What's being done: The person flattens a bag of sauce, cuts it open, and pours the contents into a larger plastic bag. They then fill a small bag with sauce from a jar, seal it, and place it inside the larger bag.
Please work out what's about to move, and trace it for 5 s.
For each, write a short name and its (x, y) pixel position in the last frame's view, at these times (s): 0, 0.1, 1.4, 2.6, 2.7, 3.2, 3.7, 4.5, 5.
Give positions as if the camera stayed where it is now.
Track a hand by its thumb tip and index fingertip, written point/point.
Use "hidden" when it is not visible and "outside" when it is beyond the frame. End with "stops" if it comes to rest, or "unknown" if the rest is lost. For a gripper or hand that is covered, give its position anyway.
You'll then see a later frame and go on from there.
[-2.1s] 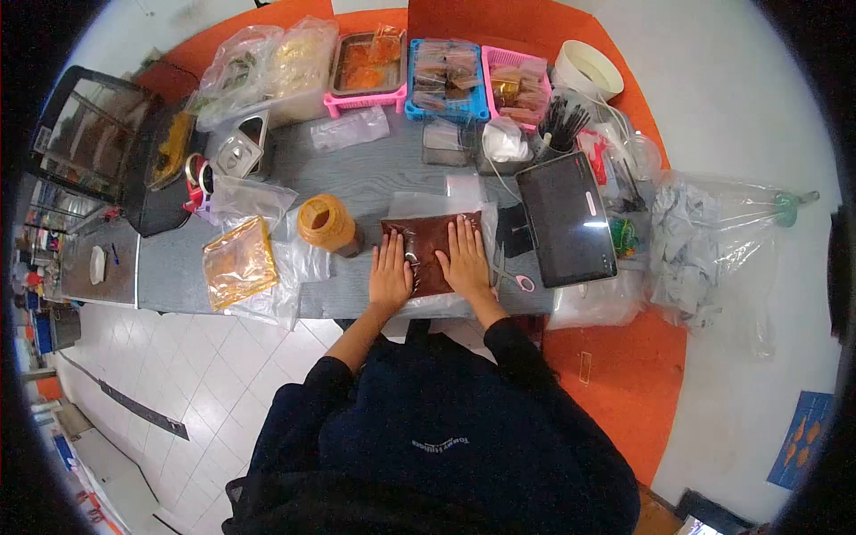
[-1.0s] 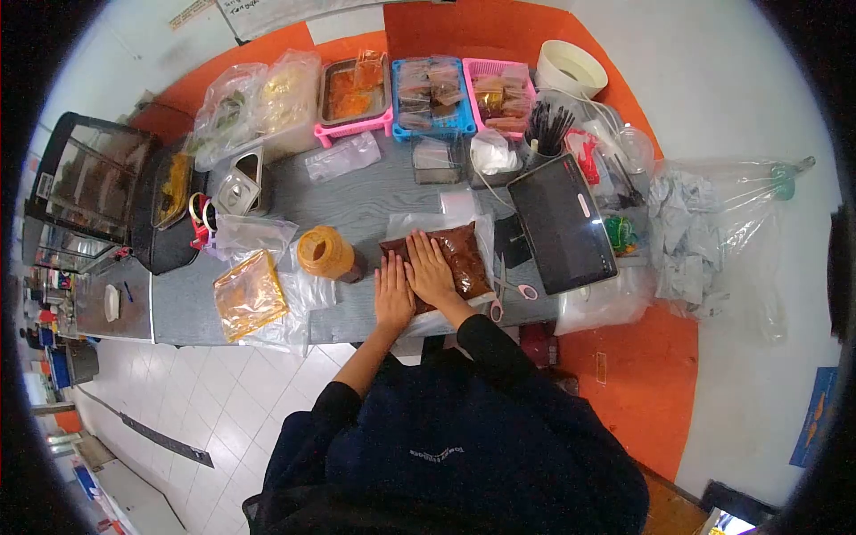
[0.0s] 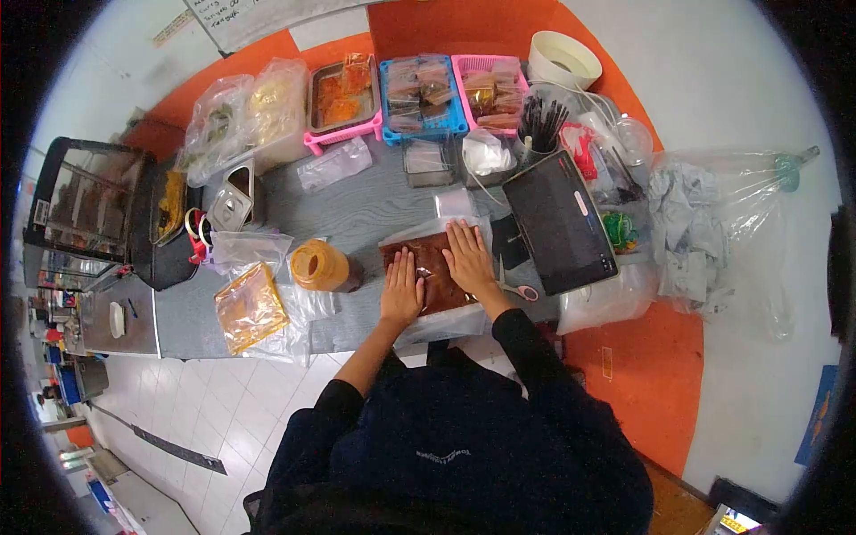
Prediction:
right hand: (446, 251)/(451, 224) (445, 252)/(451, 225) (442, 264)/(450, 236) (439, 273)/(444, 246) (430, 273)/(436, 246) (430, 269)/(432, 245) (445, 253)/(459, 227) (444, 264)/(461, 236) (442, 295)/(457, 264)

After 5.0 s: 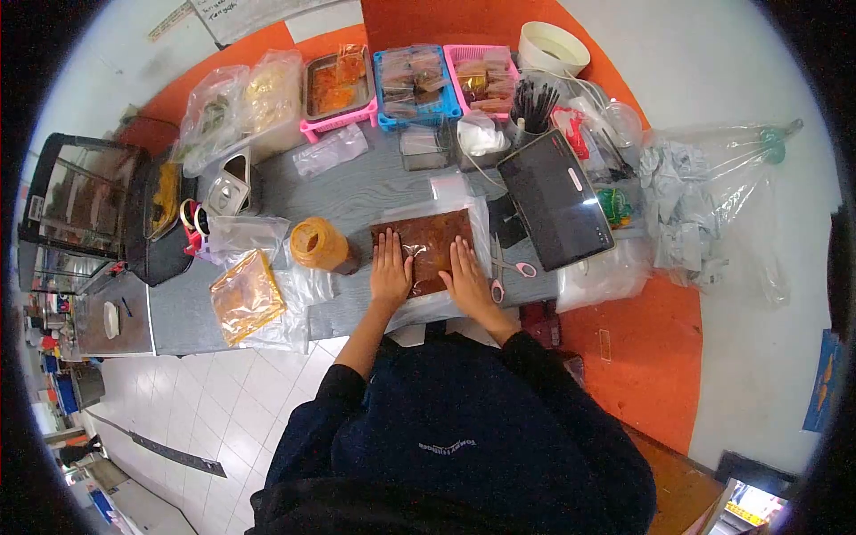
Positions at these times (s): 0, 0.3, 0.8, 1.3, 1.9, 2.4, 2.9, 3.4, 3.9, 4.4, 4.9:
pink-handled scissors: (503, 265) (503, 265) (503, 265) (503, 265) (503, 265) (503, 265) (503, 265) (505, 272) (508, 284) stops
right hand: (441, 273)/(455, 242) (444, 270)/(460, 240) (456, 238)/(469, 211) (455, 285)/(473, 257) (421, 251)/(428, 223) (446, 235)/(458, 208) (454, 300)/(468, 269) (503, 286)/(522, 268) (504, 303)/(516, 294) (503, 307)/(506, 303) (500, 322)/(504, 293)

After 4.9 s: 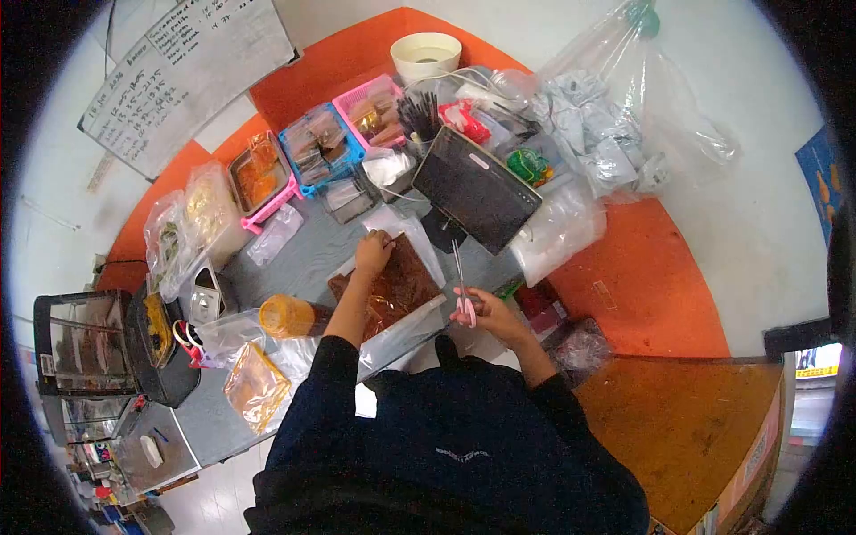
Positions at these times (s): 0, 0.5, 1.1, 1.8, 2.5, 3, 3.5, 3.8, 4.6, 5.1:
pink-handled scissors: (463, 286) (441, 282) (413, 239) (396, 253) (403, 264) (407, 262) (411, 258) (409, 261) (400, 261) (393, 259)
left hand: (393, 244)/(388, 236) (397, 246)/(384, 231) (392, 259)/(392, 256) (366, 274)/(368, 274) (364, 273)/(358, 268) (371, 276)/(371, 276) stops
right hand: (461, 319)/(457, 292) (435, 295)/(437, 279) (403, 256)/(413, 234) (398, 276)/(398, 253) (418, 274)/(411, 260) (419, 266)/(413, 255) (427, 265)/(414, 249) (423, 266)/(412, 252) (413, 266)/(399, 249) (405, 262)/(389, 243)

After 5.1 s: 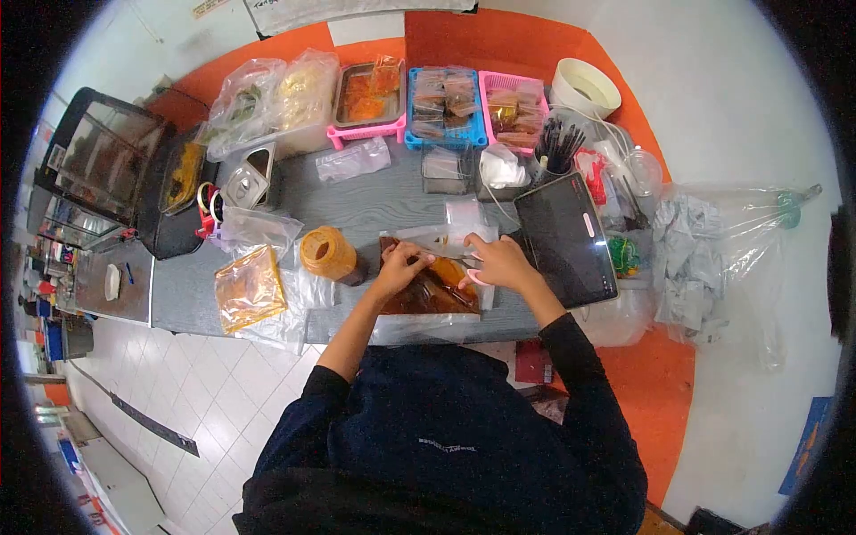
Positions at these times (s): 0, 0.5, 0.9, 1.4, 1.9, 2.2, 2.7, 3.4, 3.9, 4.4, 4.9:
large plastic bag of red-brown sauce: (432, 290) (434, 292) (462, 286) (441, 284) (406, 309) (392, 313) (372, 296) (357, 295) (356, 292) (347, 287) (341, 273)
pink-handled scissors: (463, 262) (479, 269) (500, 272) hidden hidden hidden hidden hidden hidden hidden hidden
left hand: (431, 260)/(429, 261) (432, 264)/(431, 265) (441, 269)/(438, 268) (368, 232)/(379, 231) (343, 247)/(356, 240) (342, 258)/(353, 250) (333, 270)/(369, 250) (327, 275)/(370, 255) (330, 278)/(376, 256) (325, 282)/(373, 253) (323, 284)/(369, 249)
right hand: (472, 271)/(468, 245) (486, 282)/(493, 260) (486, 304)/(499, 290) (541, 304)/(547, 302) (460, 324)/(479, 316) (409, 301)/(425, 298) (326, 269)/(342, 274) (286, 245)/(307, 246) (276, 234)/(301, 234) (252, 221)/(283, 212) (237, 209)/(270, 188)

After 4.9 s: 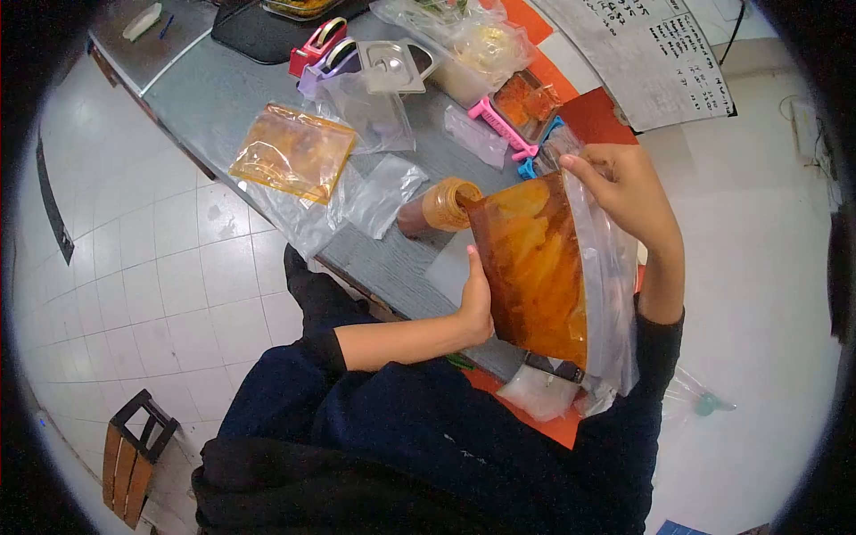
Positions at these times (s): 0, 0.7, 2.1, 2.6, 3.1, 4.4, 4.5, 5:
large plastic bag of red-brown sauce: (542, 267) (550, 254) (534, 274) (534, 278) (507, 312) (473, 306) stops
left hand: (472, 243)/(513, 246) (476, 244)/(519, 246) (469, 247)/(499, 251) (465, 241)/(485, 240) (494, 260)/(494, 263) (578, 444)/(570, 429) (582, 439)/(575, 425) (542, 399)/(535, 406)
right hand: (565, 159)/(592, 180) (553, 127)/(584, 141) (598, 201)/(605, 215) (609, 251)/(609, 259) (563, 350)/(559, 349) (648, 270)/(651, 267) (651, 264)/(655, 261) (551, 209)/(552, 204)

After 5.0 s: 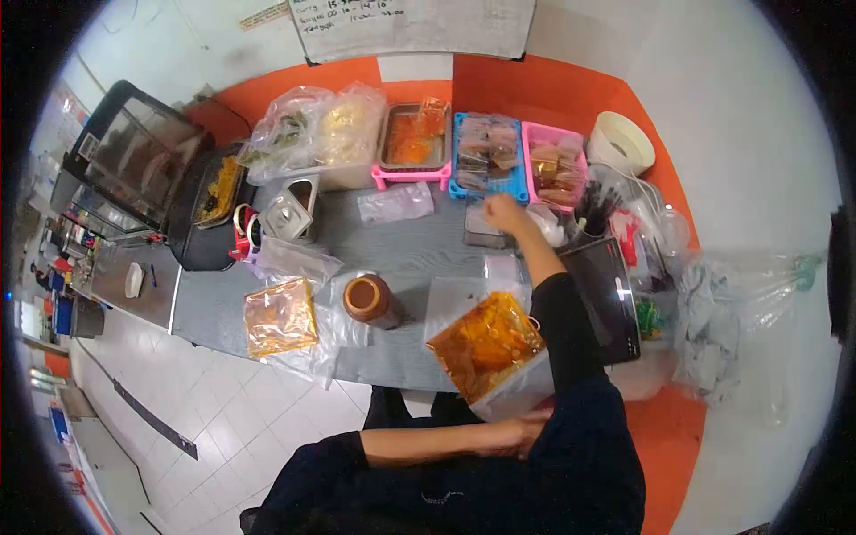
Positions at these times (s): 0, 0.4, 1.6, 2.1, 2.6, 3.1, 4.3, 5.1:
large plastic bag of red-brown sauce: (490, 348) (490, 348) (490, 348) (490, 348) (490, 348) (490, 348) (482, 352) (550, 360)
small clear plastic bag: hidden hidden (482, 196) (477, 186) (507, 311) (491, 358) (424, 350) (438, 332)
left hand: (551, 424)/(557, 429) (545, 431)/(560, 428) (531, 393)/(527, 404) (512, 376)/(513, 375) (480, 315)/(479, 316) (494, 377)/(483, 378) (433, 358)/(422, 345) (452, 337)/(446, 319)
right hand: (493, 210)/(493, 204) (484, 222)/(487, 213) (487, 202)/(486, 197) (488, 191)/(495, 191) (518, 294)/(530, 295) (497, 369)/(491, 369) (535, 353)/(554, 341) (566, 355)/(572, 345)

